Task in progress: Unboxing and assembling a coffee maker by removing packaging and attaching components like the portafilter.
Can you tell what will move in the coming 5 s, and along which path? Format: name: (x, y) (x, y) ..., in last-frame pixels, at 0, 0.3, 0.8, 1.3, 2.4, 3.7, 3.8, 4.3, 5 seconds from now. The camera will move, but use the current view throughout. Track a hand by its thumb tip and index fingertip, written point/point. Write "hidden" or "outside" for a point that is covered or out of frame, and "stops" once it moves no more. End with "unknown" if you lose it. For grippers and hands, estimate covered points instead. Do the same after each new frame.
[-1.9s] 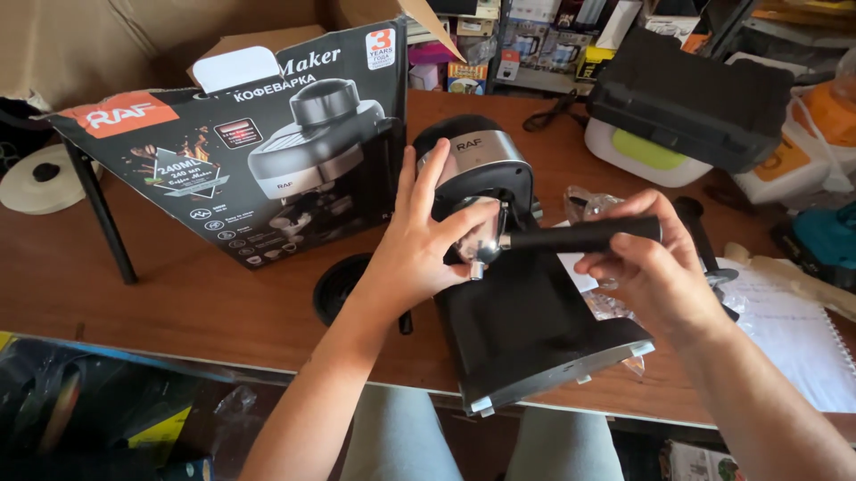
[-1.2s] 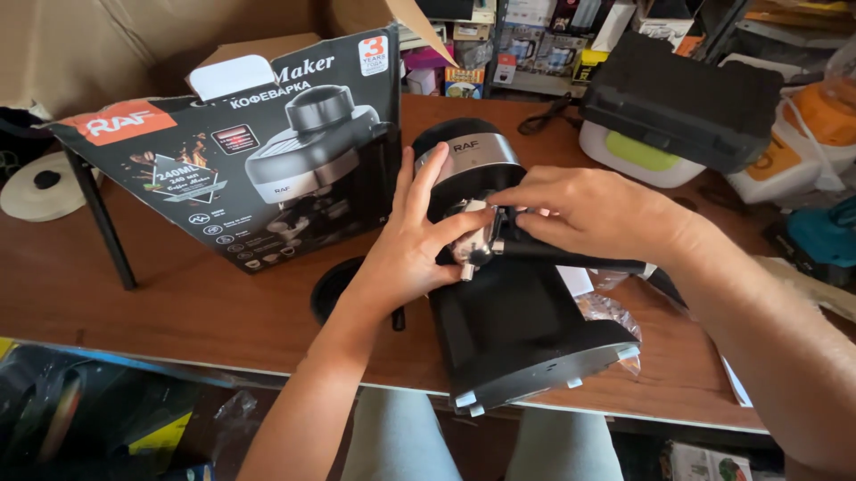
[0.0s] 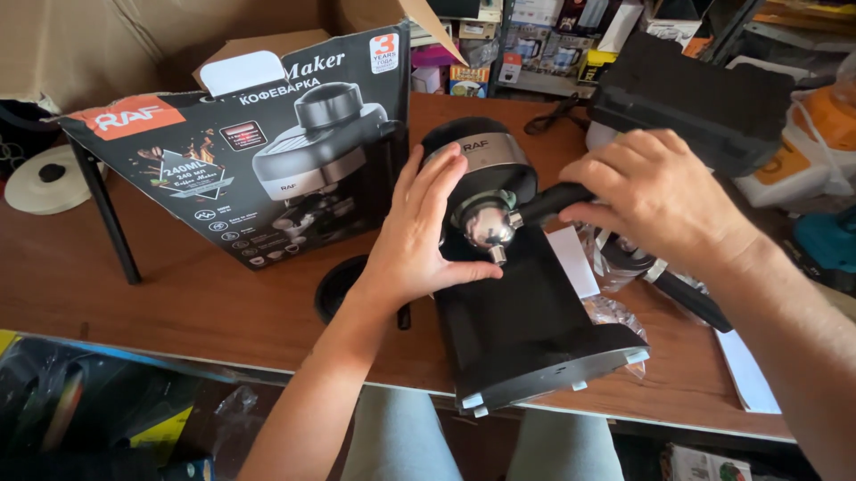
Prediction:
black and silver coffee maker: (511, 271) (508, 271) (509, 273) (511, 271) (511, 267) (498, 261) (494, 261) (484, 260) (494, 262)
steel portafilter with black handle: (538, 208) (532, 197) (525, 194) (530, 196) (541, 203) (525, 202) (523, 201) (512, 201) (525, 202)
left hand: (504, 275)/(463, 161) (510, 276)/(467, 163) (512, 264)/(463, 166) (515, 263)/(459, 162) (490, 166)/(458, 156) (476, 174)/(480, 129) (474, 172)/(478, 129) (470, 167)/(476, 127) (482, 168)/(487, 127)
right hand: (565, 214)/(571, 173) (557, 197)/(569, 149) (550, 189)/(561, 147) (562, 197)/(571, 154) (560, 214)/(572, 172) (527, 226)/(549, 161) (523, 227)/(554, 166) (510, 224)/(548, 172) (523, 229)/(557, 170)

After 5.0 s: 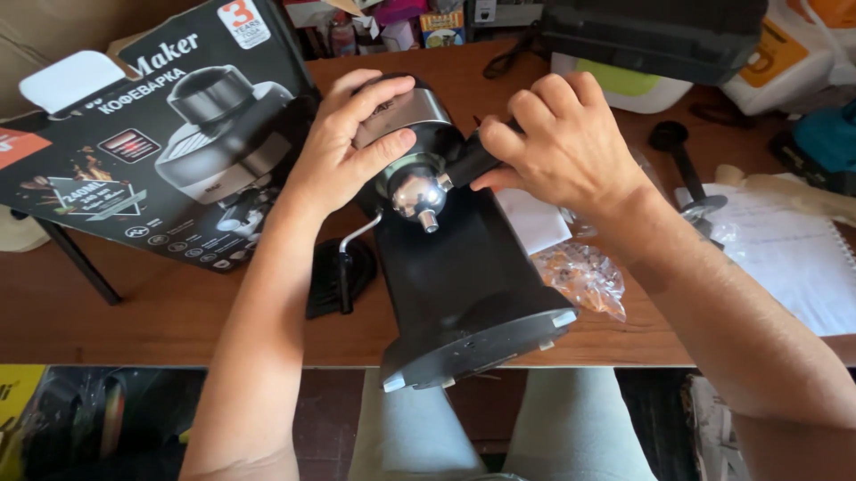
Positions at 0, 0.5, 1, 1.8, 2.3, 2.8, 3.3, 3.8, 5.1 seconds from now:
steel portafilter with black handle: (467, 166) (457, 158) (443, 154) (432, 151) (431, 159) (459, 162) (469, 162) (466, 167) (476, 170)
left hand: (409, 135)/(408, 86) (417, 133)/(415, 83) (413, 135)/(411, 84) (407, 144)/(405, 92) (409, 142)/(407, 90) (410, 142)/(409, 91) (415, 141)/(410, 87) (426, 144)/(418, 84) (432, 143)/(422, 84)
right hand: (469, 196)/(498, 122) (466, 179)/(486, 105) (471, 164)/(474, 100) (424, 179)/(506, 37) (429, 173)/(489, 92) (473, 183)/(518, 100) (478, 184)/(520, 109) (472, 187)/(498, 113) (480, 195)/(515, 130)

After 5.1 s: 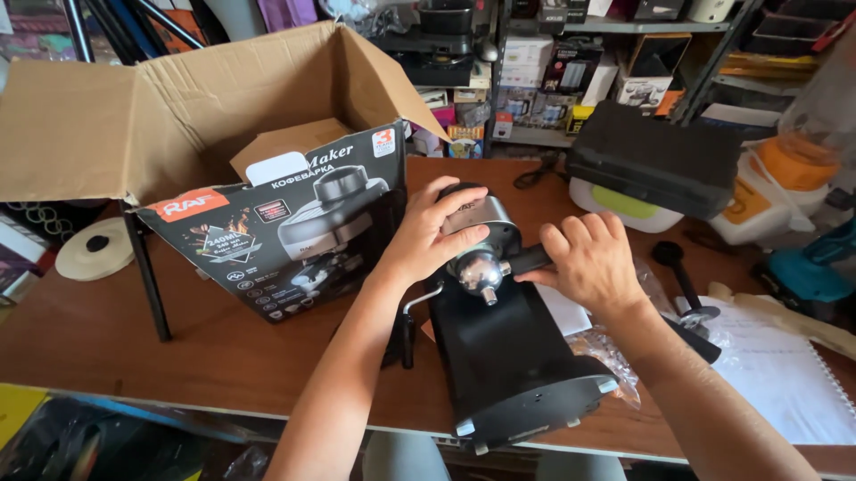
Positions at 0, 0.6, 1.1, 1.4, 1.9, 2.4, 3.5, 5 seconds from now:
black and silver coffee maker: (495, 314) (495, 316) (490, 313) (490, 313) (496, 290) (503, 273) (519, 286) (507, 290)
steel portafilter with black handle: (528, 261) (526, 262) (534, 261) (571, 267) (571, 267) (571, 267) (615, 291) (614, 331)
left hand: (486, 236)/(484, 193) (485, 235)/(483, 192) (484, 238)/(481, 190) (487, 251)/(461, 177) (512, 252)/(493, 155) (537, 258)/(535, 153) (546, 284)/(564, 189) (533, 341)/(557, 241)
right hand: (517, 281)/(549, 235) (515, 282)/(550, 235) (532, 279)/(562, 221) (620, 434)/(615, 354) (541, 416)/(577, 362) (544, 369)/(564, 318) (594, 301)/(616, 253) (578, 421)/(535, 408)

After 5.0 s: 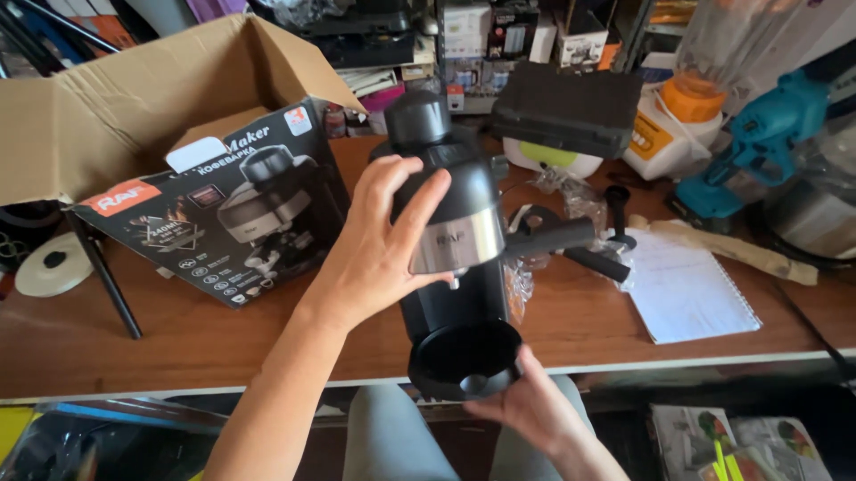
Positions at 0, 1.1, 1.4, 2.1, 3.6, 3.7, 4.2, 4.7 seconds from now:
black and silver coffee maker: (448, 243) (410, 239) (408, 230) (423, 215) (438, 229) stops
glass carafe with black lid and handle: (546, 238) (546, 238) (546, 238) (541, 241) (436, 330) (436, 325) (439, 318) (445, 313)
left hand: (456, 277)/(443, 177) (403, 261)/(423, 232) (405, 260)/(421, 237) (435, 254)/(466, 239) (442, 347)/(431, 314) (432, 349)/(421, 311) (394, 337)/(403, 306) (390, 335)/(376, 313)
right hand: (518, 348)/(485, 345) (455, 337)/(457, 322) (460, 319)/(466, 312) (566, 268)/(577, 247) (443, 371)/(444, 335) (449, 367)/(450, 333) (486, 332)/(504, 306) (480, 327)/(499, 287)

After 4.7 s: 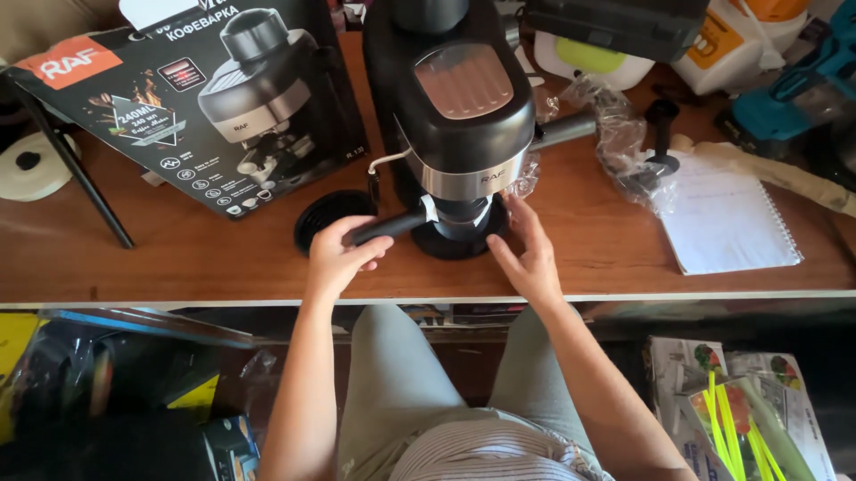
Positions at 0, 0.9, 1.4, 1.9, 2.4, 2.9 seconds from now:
left hand: (390, 243)/(376, 221) (382, 231)/(367, 211) (390, 234)/(370, 213) (380, 238)/(346, 217) (400, 238)/(371, 204) (401, 241)/(386, 219)
right hand: (489, 238)/(513, 194) (484, 247)/(497, 198) (484, 245)/(495, 199) (482, 243)/(499, 197) (460, 242)/(502, 181) (446, 233)/(499, 178)

